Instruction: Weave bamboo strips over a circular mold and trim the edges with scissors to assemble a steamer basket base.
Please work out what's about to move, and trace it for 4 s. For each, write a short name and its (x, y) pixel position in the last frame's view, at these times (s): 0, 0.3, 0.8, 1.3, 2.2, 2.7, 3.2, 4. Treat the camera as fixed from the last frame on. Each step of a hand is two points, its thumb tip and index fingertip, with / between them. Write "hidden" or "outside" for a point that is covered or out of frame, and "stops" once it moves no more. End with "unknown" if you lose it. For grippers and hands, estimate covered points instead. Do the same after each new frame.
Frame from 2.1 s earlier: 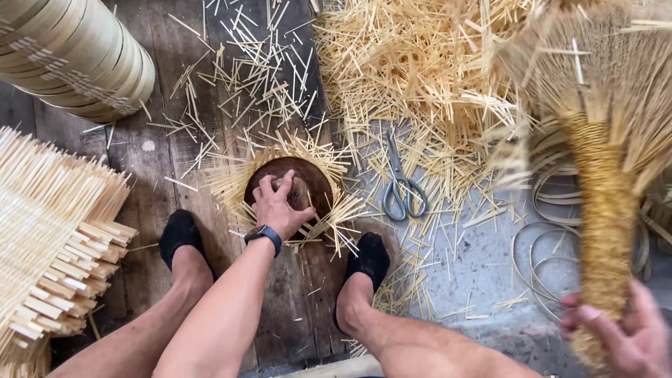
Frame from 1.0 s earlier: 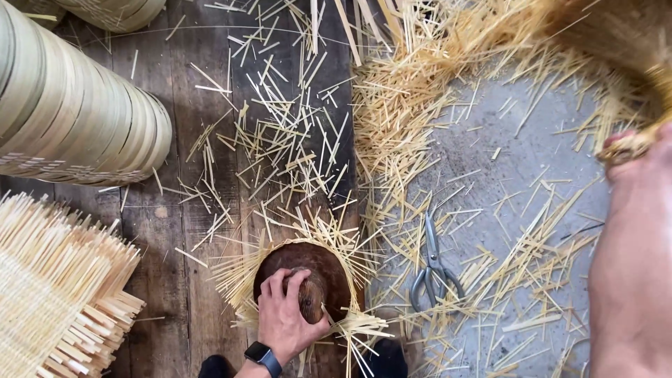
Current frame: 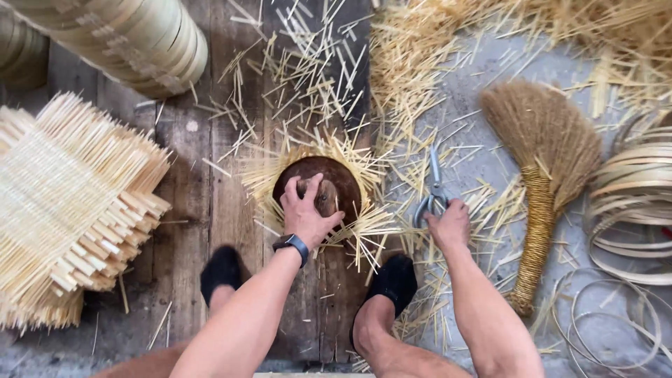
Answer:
large metal scissors: (436, 192) (433, 210) (485, 154) (417, 202) (395, 199) (394, 190) stops
round dark wooden mold with knob: (318, 193) (317, 197) (318, 204) (324, 199) (332, 203) (331, 202) (328, 199) (326, 206)
round woven bamboo basket base: (317, 195) (317, 198) (318, 205) (325, 201) (332, 205) (329, 204) stops
left hand: (341, 216)/(319, 176) (333, 218)/(321, 178) (330, 225)/(316, 175) (329, 221)/(317, 170) (330, 229)/(342, 180) (349, 215)/(309, 172) (348, 216)/(324, 171) (347, 219)/(308, 173)
right hand: (428, 215)/(453, 204) (429, 240)/(442, 238) (455, 175)/(460, 169) (402, 219)/(412, 233) (406, 212)/(420, 209) (405, 204)/(422, 196) (403, 202)/(419, 195) (402, 203)/(416, 188)

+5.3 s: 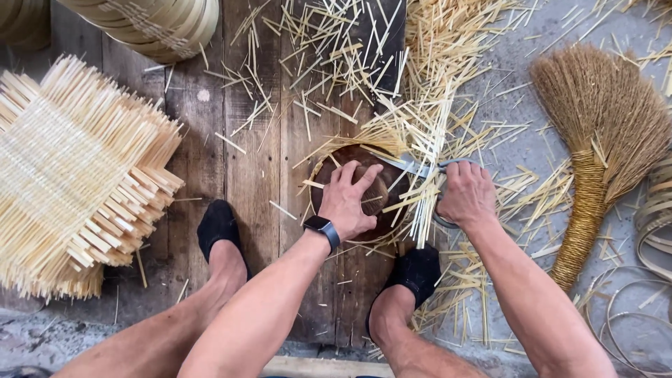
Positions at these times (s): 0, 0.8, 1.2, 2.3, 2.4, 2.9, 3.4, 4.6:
large metal scissors: (428, 171) (438, 174) (436, 171) (511, 171) (508, 179) stops
round dark wooden mold with knob: (359, 192) (354, 193) (355, 196) (363, 202) (363, 202) (363, 202) (370, 200) (376, 189)
round woven bamboo basket base: (359, 192) (354, 193) (355, 196) (362, 200) (365, 202) (362, 203) (369, 200) (366, 161)
left hand: (370, 223)/(378, 167) (370, 224)/(370, 168) (367, 227)/(376, 178) (357, 150)/(347, 143) (368, 152)/(359, 150) (365, 149)/(356, 149) (330, 184)/(322, 182) (346, 176)/(346, 159)
right hand: (450, 187)/(454, 174) (447, 191)/(454, 173) (451, 193)/(453, 176) (466, 207)/(492, 197) (431, 204)/(435, 198) (412, 196)/(417, 194) (414, 208)/(416, 208) (367, 213)/(402, 183)

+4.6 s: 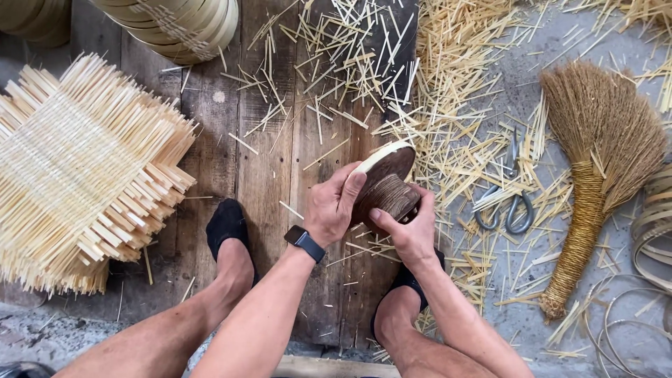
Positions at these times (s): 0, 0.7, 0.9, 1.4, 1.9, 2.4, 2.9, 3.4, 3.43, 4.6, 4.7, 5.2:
round dark wooden mold with knob: (385, 189) (445, 218) (432, 222) (394, 208) (395, 214) (390, 196) (368, 192) (372, 191) (371, 189) hidden hidden hidden
round woven bamboo basket base: (376, 163) (330, 180) (348, 158) hidden hidden hidden hidden hidden hidden hidden hidden hidden
square woven bamboo mat: (79, 160) (79, 160) (79, 160) (79, 160) (79, 160) (79, 160) (79, 160) (61, 161) (60, 157) (380, 180) (381, 180) (375, 178)
left hand: (357, 174)/(357, 160) (362, 229)/(365, 195) (326, 211)/(344, 195) (264, 168)/(271, 155) (255, 89)/(255, 83) (282, 94)/(277, 109) (294, 180)/(287, 164) (153, 175)/(171, 158) (155, 173)/(168, 159) (350, 206)/(326, 170) (351, 205)/(330, 170) (356, 241)/(383, 198)
right hand: (375, 213)/(410, 186) (470, 241)/(459, 219) (460, 242)/(442, 224) (424, 224)/(409, 209) (424, 232)/(412, 213) (421, 205)/(398, 189) (404, 201)/(401, 194) (406, 206)/(398, 206) (406, 207)/(398, 208) (439, 207)/(436, 191) (439, 206)/(436, 189) (478, 211)/(475, 200)

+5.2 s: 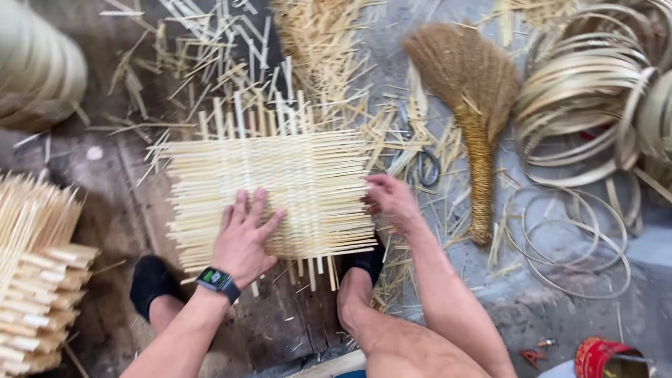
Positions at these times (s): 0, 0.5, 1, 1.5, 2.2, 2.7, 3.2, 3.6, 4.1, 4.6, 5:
thin bamboo hoop: (551, 231) (562, 224) (624, 155) (500, 78) (236, 364) (199, 222) (216, 212) (261, 209) (266, 203) (270, 214) (270, 210)
left hand: (276, 261)/(285, 209) (281, 261)/(286, 201) (358, 177)/(340, 121) (304, 150)/(292, 108) (241, 155)/(272, 220) (170, 164)/(198, 165) (183, 160)/(204, 168) (231, 198)/(225, 194) (233, 198)/(227, 192) (240, 203)/(234, 197) (241, 201)/(234, 192)
right hand: (376, 186)/(372, 178) (542, 260)/(540, 257) (573, 157)/(577, 153) (567, 65)/(564, 56) (282, 211)/(279, 205) (369, 127)/(348, 150) (338, 151)/(338, 145) (331, 180)/(331, 157) (333, 173)/(339, 167) (336, 179)/(343, 171) (339, 175)/(343, 173)

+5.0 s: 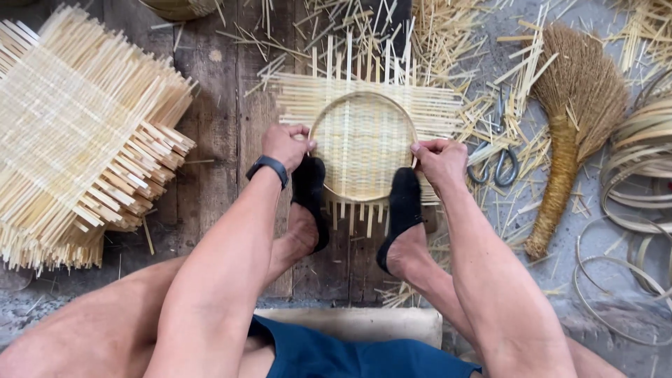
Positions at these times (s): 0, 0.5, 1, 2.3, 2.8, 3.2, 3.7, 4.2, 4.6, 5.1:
large metal scissors: (496, 147) (496, 147) (496, 147) (496, 147) (473, 154) (479, 138) (499, 139) (434, 190) (405, 172) (415, 159)
round dark wooden mold with knob: hidden hidden hidden hidden (330, 132) (336, 139) (339, 139) (339, 147) (349, 153) (352, 152)
square woven bamboo mat: (364, 139) (364, 139) (361, 132) (357, 138) (332, 137) (338, 143) (339, 143) (339, 151) (347, 156) (350, 155)
left hand: (313, 140)/(308, 129) (307, 153)/(303, 139) (320, 117)/(321, 111) (373, 103)/(353, 94) (311, 175)/(318, 163) (354, 160)/(332, 109) (358, 171)/(337, 115) (349, 179)/(349, 122) (367, 175)/(352, 124) (367, 177)/(358, 125)
right hand: (413, 147)/(418, 147) (407, 146)/(412, 147) (351, 178)/(371, 137) (490, 101)/(488, 116) (457, 179)/(479, 167) (462, 166)/(457, 158) (451, 164)/(437, 171) (420, 195)/(432, 204) (414, 191)/(425, 181) (420, 171)/(435, 167)

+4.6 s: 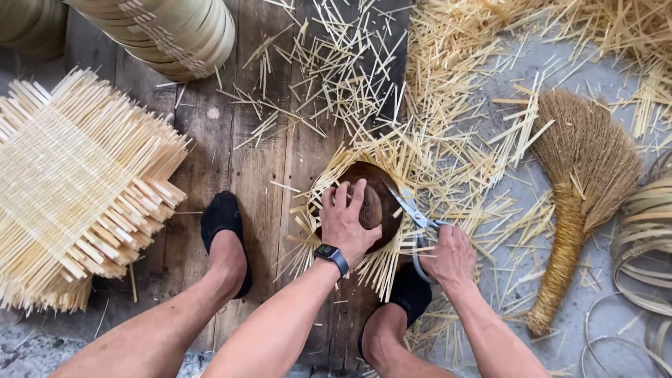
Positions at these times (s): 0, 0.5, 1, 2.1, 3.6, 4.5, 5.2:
large metal scissors: (422, 222) (433, 209) (423, 202) (427, 203) (429, 208) (430, 198) (484, 172)
round dark wooden mold with knob: (360, 206) (363, 205) (364, 219) (355, 213) (350, 214) (347, 213) (350, 222)
square woven bamboo mat: (358, 208) (361, 208) (357, 221) (353, 210) (350, 214) (347, 213) (350, 222)
left hand: (378, 229)/(363, 179) (377, 232)/(368, 180) (361, 246)/(383, 198) (365, 242)/(360, 187) (366, 241)/(366, 188) (354, 248)/(368, 198) (349, 191)/(331, 172)
right hand: (431, 243)/(444, 233) (438, 223)/(454, 218) (431, 216)/(453, 211) (431, 217)/(450, 207) (434, 215)/(447, 206) (433, 218)/(450, 206) (467, 195)/(484, 205)

